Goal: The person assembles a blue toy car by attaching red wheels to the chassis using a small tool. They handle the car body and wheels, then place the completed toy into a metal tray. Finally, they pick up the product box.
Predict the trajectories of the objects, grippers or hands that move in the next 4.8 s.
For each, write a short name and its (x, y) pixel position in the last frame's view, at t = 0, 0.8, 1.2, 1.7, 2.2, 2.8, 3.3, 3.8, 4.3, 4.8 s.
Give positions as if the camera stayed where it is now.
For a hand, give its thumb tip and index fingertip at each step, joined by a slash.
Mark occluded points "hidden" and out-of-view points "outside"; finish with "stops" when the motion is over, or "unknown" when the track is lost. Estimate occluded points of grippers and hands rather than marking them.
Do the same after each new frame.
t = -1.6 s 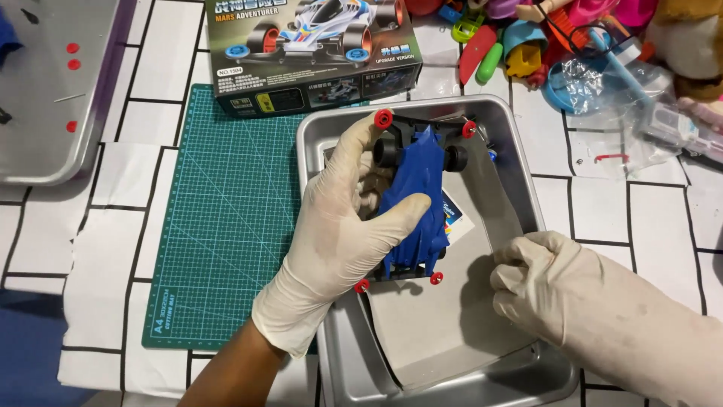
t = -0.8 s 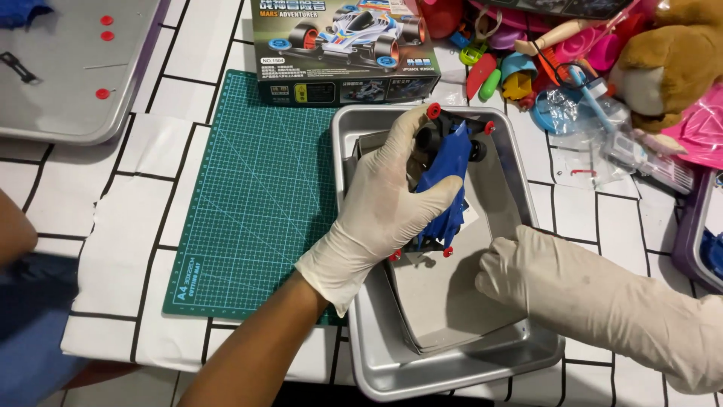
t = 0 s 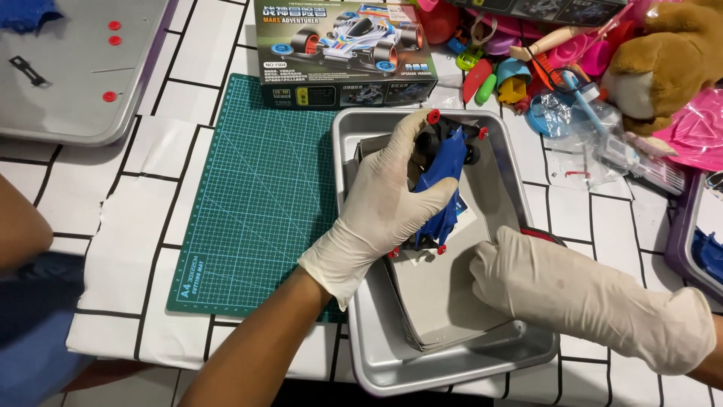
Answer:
left hand: (453, 179)/(435, 111) (452, 178)/(434, 112) (449, 180)/(435, 111) (451, 182)/(436, 103) (453, 183)/(446, 94) (462, 175)/(446, 95) (462, 180)/(460, 100) (472, 183)/(466, 104) stops
right hand: (497, 270)/(503, 282) (495, 265)/(504, 283) (489, 281)/(498, 296) (505, 279)/(504, 292) (500, 210)/(498, 200) (476, 121)/(481, 117) (478, 129)/(488, 125) (483, 131)/(494, 135) (482, 131)/(491, 139) (475, 135)/(483, 136)

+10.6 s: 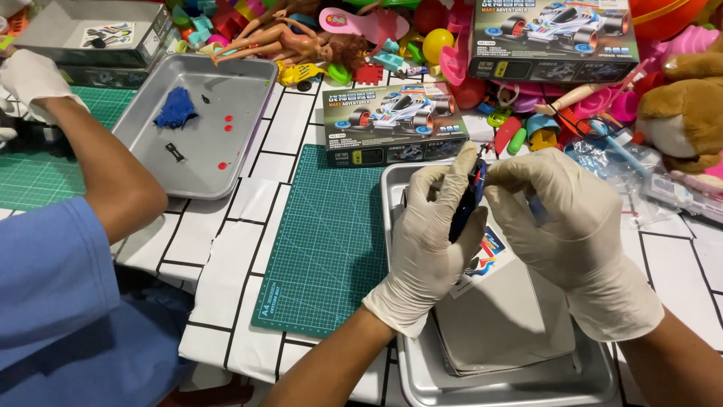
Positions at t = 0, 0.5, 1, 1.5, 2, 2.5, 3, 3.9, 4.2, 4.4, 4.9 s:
left hand: (480, 210)/(470, 152) (473, 209)/(476, 157) (483, 203)/(478, 158) (477, 205)/(477, 157) (484, 207)/(482, 163) (487, 207)/(477, 157) (485, 205)/(483, 165) (485, 207)/(478, 155) (479, 210)/(479, 157) (485, 208)/(483, 159) (480, 202)/(485, 165)
right hand: (496, 180)/(497, 173) (495, 170)/(501, 178) (494, 188)/(497, 193) (494, 174)/(500, 178) (501, 191)/(502, 198) (502, 183)/(506, 181) (502, 191)/(503, 192) (492, 185)/(501, 180) (500, 175)/(505, 182) (503, 181)/(507, 183) (496, 192)/(505, 206)

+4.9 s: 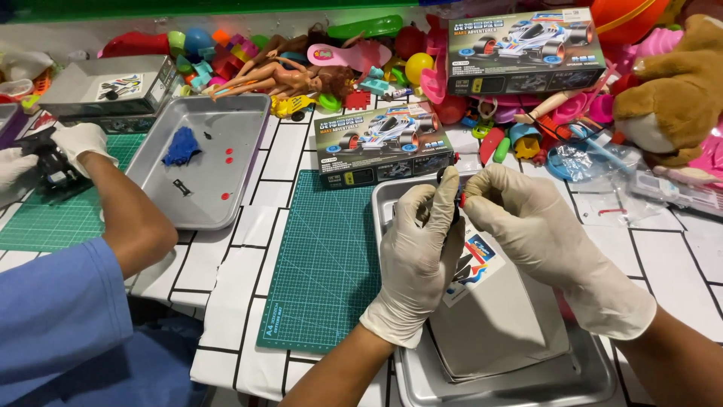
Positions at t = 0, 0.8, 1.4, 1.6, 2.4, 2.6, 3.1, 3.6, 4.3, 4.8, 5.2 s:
blue toy car: (454, 215) (449, 220) (458, 222) (456, 220) (488, 247) (483, 248) (479, 278) (500, 295) stops
gray cardboard box bottom: (491, 291) (491, 291) (491, 291) (491, 291) (491, 291) (491, 291) (482, 285) (480, 278) (484, 275) (487, 261) (499, 252)
left hand: (456, 211)/(450, 178) (457, 218)/(446, 169) (463, 215)/(445, 171) (463, 216)/(435, 164) (473, 228)/(434, 166) (460, 220)/(432, 166) (421, 205)/(418, 187) (411, 213)/(408, 198) (412, 204)/(410, 196) (420, 188)/(407, 168) (442, 207)/(436, 157)
right hand: (469, 201)/(479, 213) (465, 182)/(470, 187) (469, 194)/(475, 204) (466, 204)/(470, 188) (483, 204)/(468, 175) (485, 205)/(474, 185) (471, 234)/(459, 214) (484, 193)/(485, 176) (484, 189)/(484, 170) (512, 158)/(502, 154) (534, 143)/(523, 150)

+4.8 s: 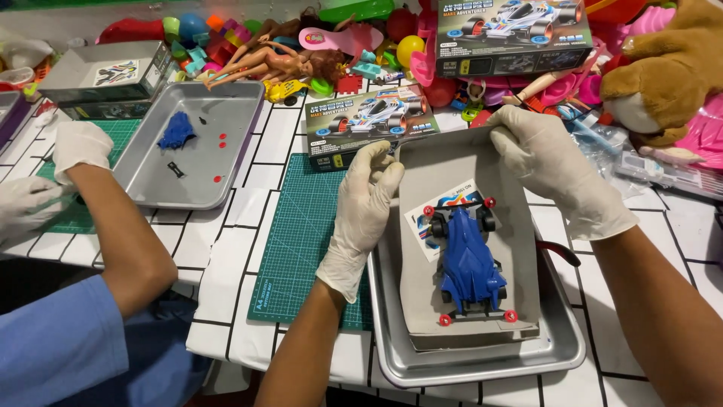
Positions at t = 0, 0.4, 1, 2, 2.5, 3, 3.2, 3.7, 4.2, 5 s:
gray cardboard box bottom: (467, 237) (476, 228) (366, 200) (368, 312) (340, 379) (333, 383) (337, 379) (330, 383) (337, 369) hidden
printed box lid with blue car picture: hidden (482, 345) (482, 345) (393, 182) (358, 252) (360, 249) (361, 249) (357, 253) (360, 249) (346, 239)
left hand: (400, 166)/(390, 148) (417, 183)/(416, 136) (296, 158)/(305, 134) (296, 246)/(307, 215) (270, 249)/(299, 235) (263, 357)/(258, 289) (300, 367)/(272, 311) (299, 355)/(275, 309) (301, 356)/(258, 316) (374, 351)/(369, 311)
right hand: (494, 137)/(485, 134) (514, 121)/(503, 129) (470, 188)/(457, 166) (475, 216)/(485, 206) (421, 340)/(401, 311) (402, 372)/(393, 328) (400, 372)/(386, 329) (394, 374)/(379, 335) (398, 360)/(382, 328) (410, 353)/(414, 309)

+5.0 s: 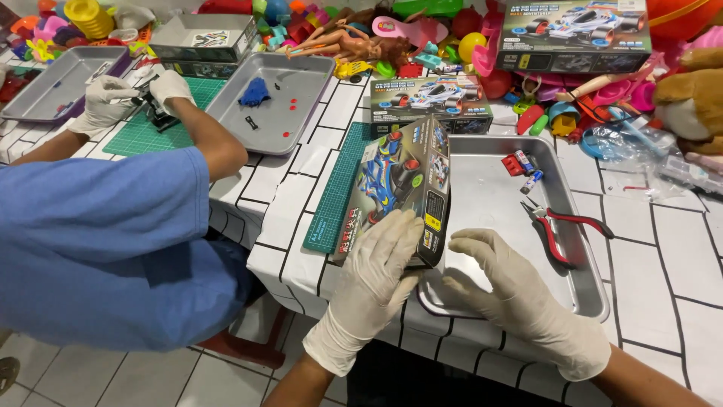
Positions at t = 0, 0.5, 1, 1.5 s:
left hand: (416, 274)/(423, 227) (419, 269)/(424, 239) (421, 272)/(431, 250) (435, 289)/(438, 253)
right hand: (446, 283)/(457, 243) (441, 272)/(434, 249) (440, 267)/(429, 254) (457, 246)/(455, 218)

